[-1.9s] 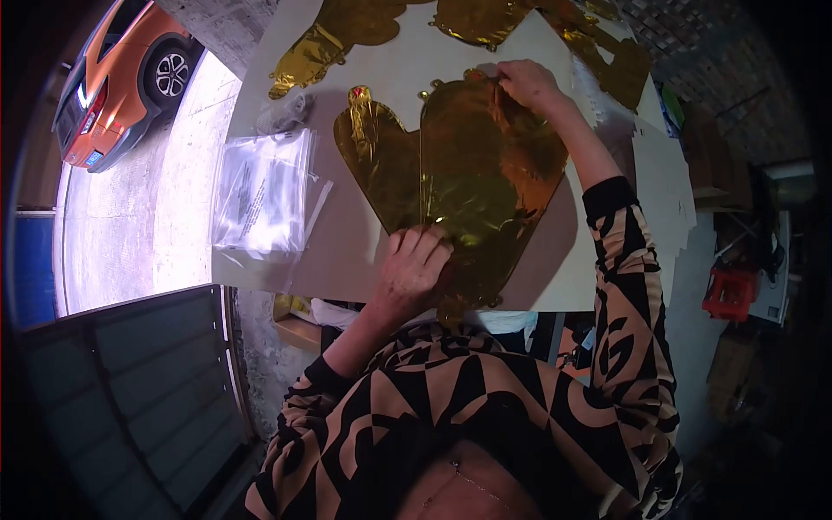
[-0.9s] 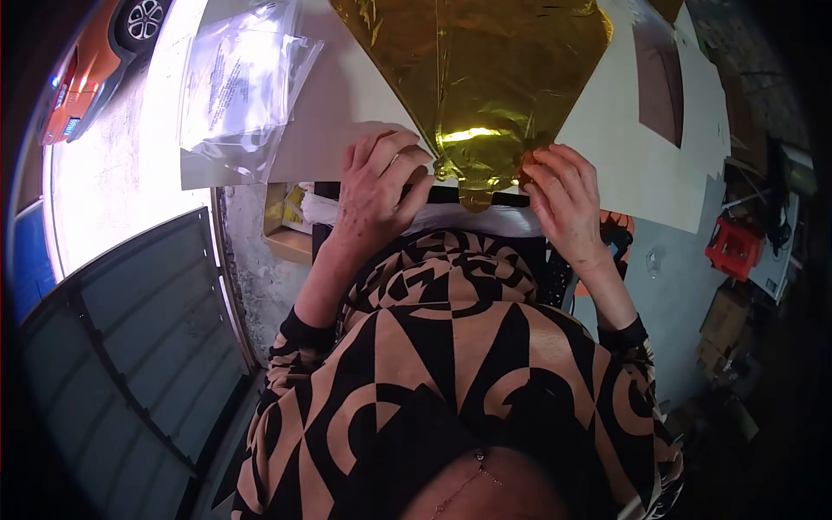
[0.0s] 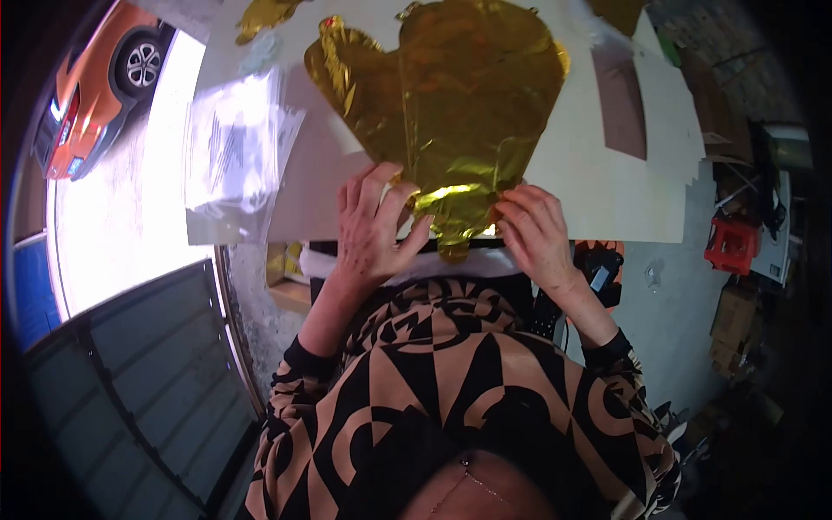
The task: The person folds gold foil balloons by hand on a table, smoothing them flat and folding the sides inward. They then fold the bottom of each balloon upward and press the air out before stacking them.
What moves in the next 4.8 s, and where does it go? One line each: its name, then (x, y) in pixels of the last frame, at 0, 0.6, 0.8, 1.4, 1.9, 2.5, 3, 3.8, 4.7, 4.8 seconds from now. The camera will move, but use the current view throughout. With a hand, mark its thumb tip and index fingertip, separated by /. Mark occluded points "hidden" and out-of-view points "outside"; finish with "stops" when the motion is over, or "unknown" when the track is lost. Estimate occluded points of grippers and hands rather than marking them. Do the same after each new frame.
left hand: (422, 217)/(414, 186) (493, 139)/(487, 88) (493, 136)/(488, 84) (493, 96)/(487, 52) (494, 94)/(487, 52) (496, 94)/(479, 53) (497, 95)/(473, 52) (486, 90)/(463, 51) (457, 68)/(476, 30) (455, 64)/(471, 31)
right hand: (506, 224)/(505, 204) (539, 35)/(555, 27) (531, 25)/(556, 24) (532, 24)/(543, 24) outside (496, 43)/(487, 37) (500, 37)/(490, 25) (516, 53)/(509, 40) (500, 61)/(500, 39) (500, 60)/(499, 40)

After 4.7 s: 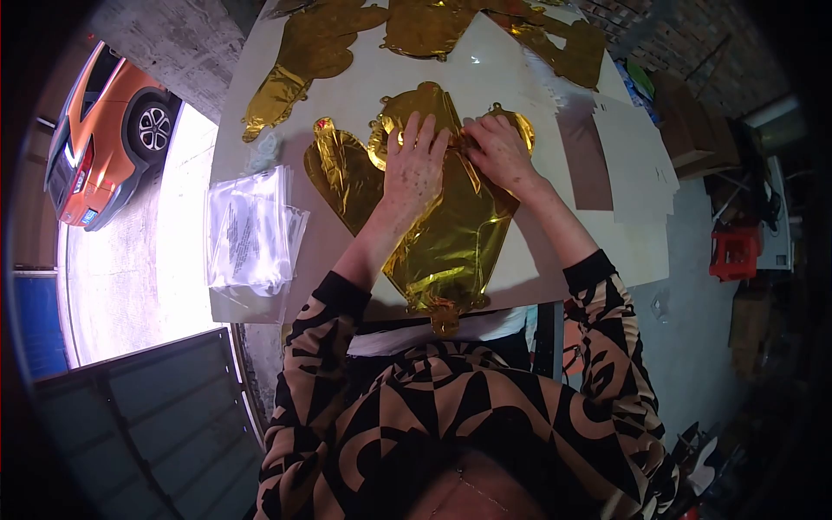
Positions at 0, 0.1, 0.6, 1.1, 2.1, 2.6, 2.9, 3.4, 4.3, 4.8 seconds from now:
gold foil balloon: (445, 212) (444, 211) (429, 213) (417, 217) (393, 228) (383, 239) (374, 244) (364, 237) (358, 222) (336, 216)
gold foil balloon with red valve: hidden hidden hidden (447, 193) (447, 193) (447, 193) (443, 198) (437, 208) (450, 184) (468, 153)
left hand: (433, 164)/(445, 128) (431, 160)/(441, 129) (416, 147)/(421, 129) (402, 150)/(408, 136) (357, 184)/(356, 166) (335, 184)/(337, 168) (338, 181)/(340, 163) (335, 169)/(335, 151) (334, 161)/(332, 142) (293, 157)/(290, 138)
right hand: (470, 151)/(467, 130) (470, 151)/(466, 132) (474, 147)/(468, 130) (461, 140)/(467, 122) (449, 138)/(450, 130) (447, 132)/(448, 107) (422, 110)/(427, 87) (401, 104)/(410, 99) (443, 59)/(463, 61) (495, 50)/(508, 64)

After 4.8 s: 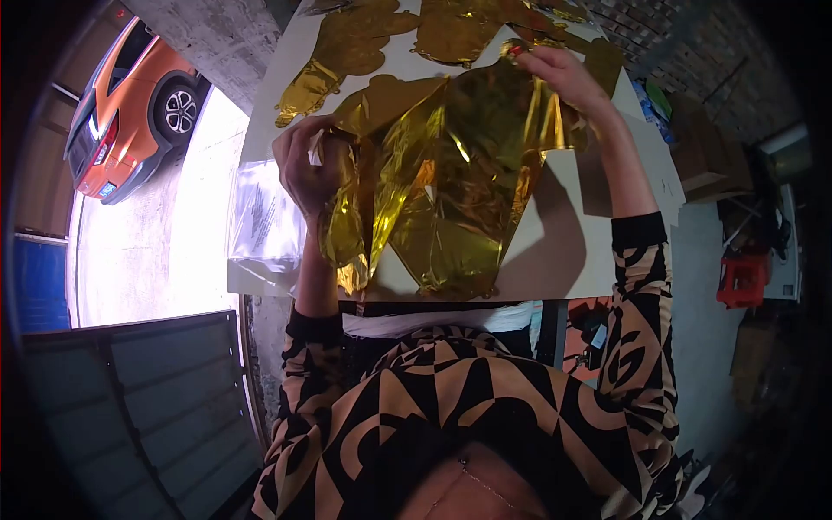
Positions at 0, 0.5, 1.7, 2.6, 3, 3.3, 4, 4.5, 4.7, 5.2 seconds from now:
gold foil balloon: (364, 195) (380, 173) (338, 166) (223, 183) (252, 167) (307, 187) (319, 192) stops
gold foil balloon with red valve: (487, 149) (540, 144) (656, 115) (705, 224) (501, 134) (528, 127) (462, 149) (459, 192) (455, 195) (463, 195)
left hand: (331, 138)/(330, 120) (334, 130)/(330, 118) (290, 125)/(293, 106) (95, 169)/(86, 151) (206, 83)/(212, 65) (332, 109)/(341, 78) (446, 83)/(440, 86) (426, 94)/(434, 104) (424, 108)/(432, 118) (418, 125)/(409, 106)
right hand: (517, 60)/(529, 74) (614, 40)/(593, 41) (696, 40)/(675, 27) unknown

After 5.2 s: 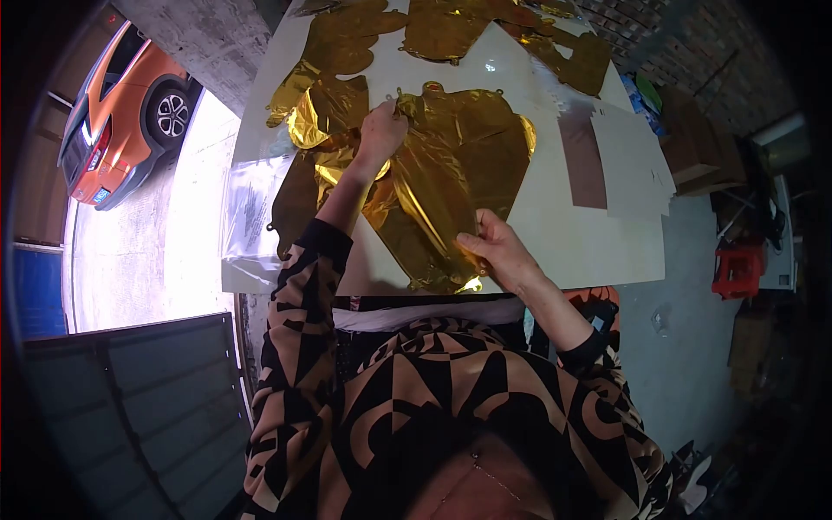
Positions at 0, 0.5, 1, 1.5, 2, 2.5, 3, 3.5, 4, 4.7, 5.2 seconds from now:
gold foil balloon with red valve: (442, 175) (450, 174) (447, 184) (454, 183) (452, 181) (436, 193) (432, 203) (430, 207) (440, 196) (445, 192) (445, 192)
left hand: (400, 118)/(392, 103) (449, 133)/(447, 94) (465, 163)/(458, 127) (471, 169)/(463, 132) (465, 194)/(456, 154) (392, 242)/(394, 212) (389, 281)/(388, 249) (382, 289)/(385, 262) (393, 284)/(396, 258) unknown
right hand: (460, 235)/(460, 224) (453, 239)/(456, 222) (529, 138)/(540, 129) (535, 145)/(541, 155) (504, 158)/(510, 135) (468, 262)/(462, 224) (446, 307)/(438, 263) (450, 307)/(443, 265) (453, 307)/(447, 265) (455, 309)/(448, 267) (450, 195)/(451, 156)

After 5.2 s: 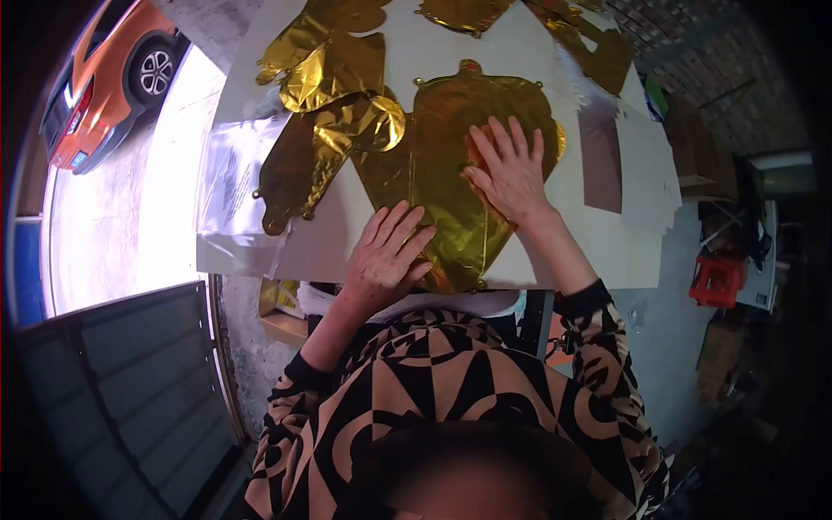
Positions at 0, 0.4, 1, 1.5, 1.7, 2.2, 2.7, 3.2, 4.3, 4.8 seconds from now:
gold foil balloon: (312, 149) (312, 149) (312, 149) (306, 152) (312, 146) (322, 151) (329, 152) (310, 139) stops
gold foil balloon with red valve: (331, 71) (331, 71) (326, 74) (340, 42) (337, 51) (337, 69) (345, 50) (385, 75) (491, 174) (482, 172)
left hand: (423, 265)/(431, 230) (424, 266)/(428, 231) (308, 203)/(285, 167) (280, 166)/(255, 144) (289, 164)/(271, 147) (295, 156)/(277, 139) (326, 111)/(314, 97) (322, 71)/(344, 50) (432, 237)/(430, 247) (423, 233)/(414, 248)
right hand: (471, 173)/(479, 131) (474, 155)/(487, 118) (369, 99)/(369, 70) (360, 47)/(363, 53) (371, 47)/(368, 54) (356, 66)/(368, 61) (361, 43)/(368, 49) outside (547, 76)/(547, 73) (537, 89)/(542, 89)

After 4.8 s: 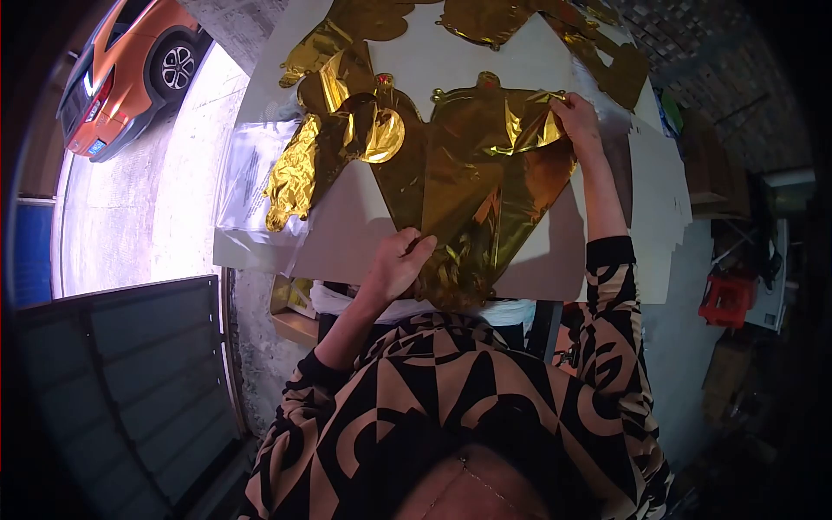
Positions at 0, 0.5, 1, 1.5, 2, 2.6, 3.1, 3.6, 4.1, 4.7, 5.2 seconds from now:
gold foil balloon with red valve: (491, 182) (492, 177) (491, 178) (489, 177) (488, 176) (487, 177) (474, 188) (459, 198) (458, 199) (477, 184) (487, 177)
left hand: (431, 239)/(421, 254) (428, 226)/(415, 237) (432, 224)/(417, 233) (450, 251)/(443, 206) (462, 263)/(469, 219) (464, 259)/(473, 217) (410, 230)/(414, 197) (397, 285)/(395, 261) (410, 284)/(406, 272) (419, 273)/(418, 249) (461, 263)/(462, 214)
right hand: (549, 100)/(555, 101) (568, 90)/(572, 93) (564, 97)/(572, 99) (563, 101)/(574, 99) (548, 100)/(553, 94) (542, 101)/(543, 90) (506, 98)/(504, 83) (481, 215)/(477, 187) (478, 278)/(481, 247) (493, 275)/(494, 258) (492, 277)/(497, 263)

